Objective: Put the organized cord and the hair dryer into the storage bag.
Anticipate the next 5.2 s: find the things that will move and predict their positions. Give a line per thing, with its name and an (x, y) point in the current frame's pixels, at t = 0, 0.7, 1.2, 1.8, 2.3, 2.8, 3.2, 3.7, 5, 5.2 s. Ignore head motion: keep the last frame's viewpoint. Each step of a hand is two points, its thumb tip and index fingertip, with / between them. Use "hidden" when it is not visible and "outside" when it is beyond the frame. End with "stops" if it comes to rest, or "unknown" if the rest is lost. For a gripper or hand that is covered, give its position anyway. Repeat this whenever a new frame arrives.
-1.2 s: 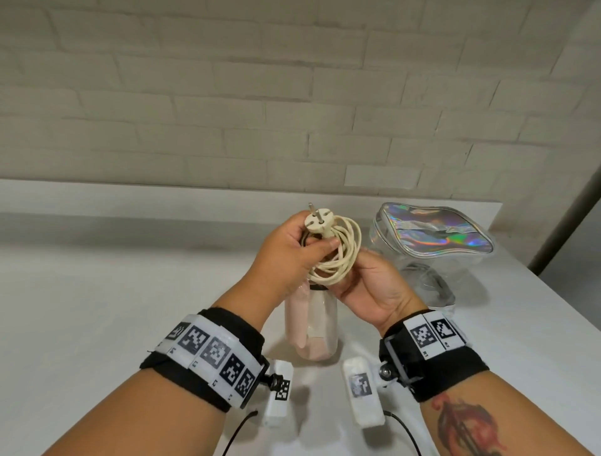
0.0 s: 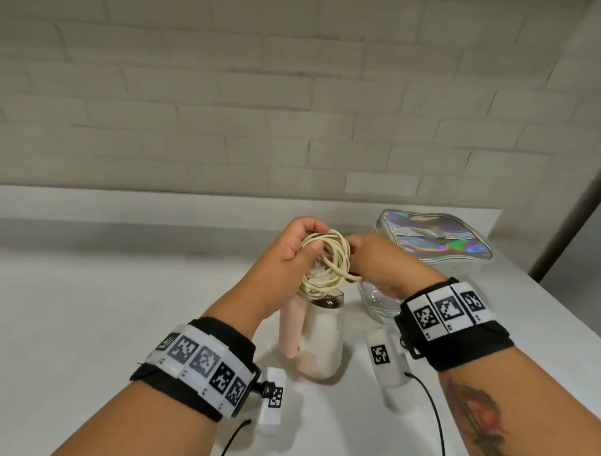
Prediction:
pink and white hair dryer with coiled cord: (316, 320) (315, 326) (316, 338) (315, 334) (316, 287) (324, 249) (361, 238) (361, 279) hidden hidden
clear storage bag with holographic lid: (427, 256) (427, 256) (427, 256) (427, 256) (405, 269) (357, 281) (353, 280) (333, 266) (334, 297) (334, 294)
left hand: (318, 242)/(330, 234) (316, 235)/(337, 236) (308, 247)/(328, 237) (317, 251)/(318, 235) (306, 213)/(308, 191) (295, 161)/(294, 126) (392, 197)/(385, 151) (366, 270)/(364, 248) (337, 230)/(327, 237) (331, 226)/(321, 233)
right hand: (334, 263)/(326, 262) (329, 278)/(319, 265) (325, 265)/(315, 251) (337, 260)/(338, 236) (400, 267)/(392, 244) (351, 197)/(354, 204) (367, 179)/(367, 189) (335, 198)/(333, 211) (359, 236)/(346, 236) (371, 226)/(365, 232)

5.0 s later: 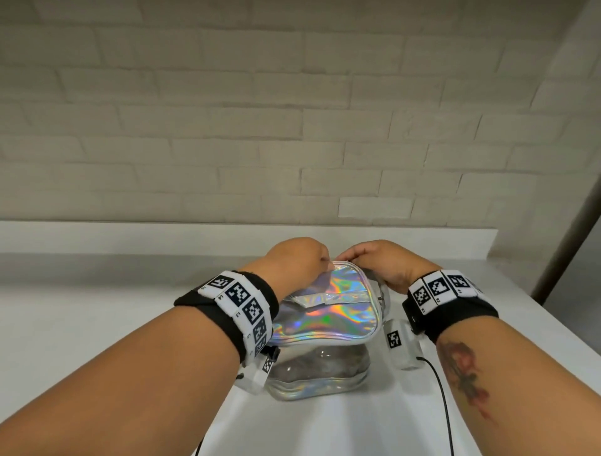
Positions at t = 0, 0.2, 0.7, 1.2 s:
clear storage bag with holographic lid: (324, 334) (325, 331) (310, 311) (304, 314)
left hand: (328, 260)/(318, 267) (322, 256)/(312, 263) (290, 243)/(278, 249) (285, 230)/(285, 246)
right hand: (350, 266)/(337, 267) (361, 256)/(356, 261) (357, 289)/(354, 295) (341, 255)/(334, 250)

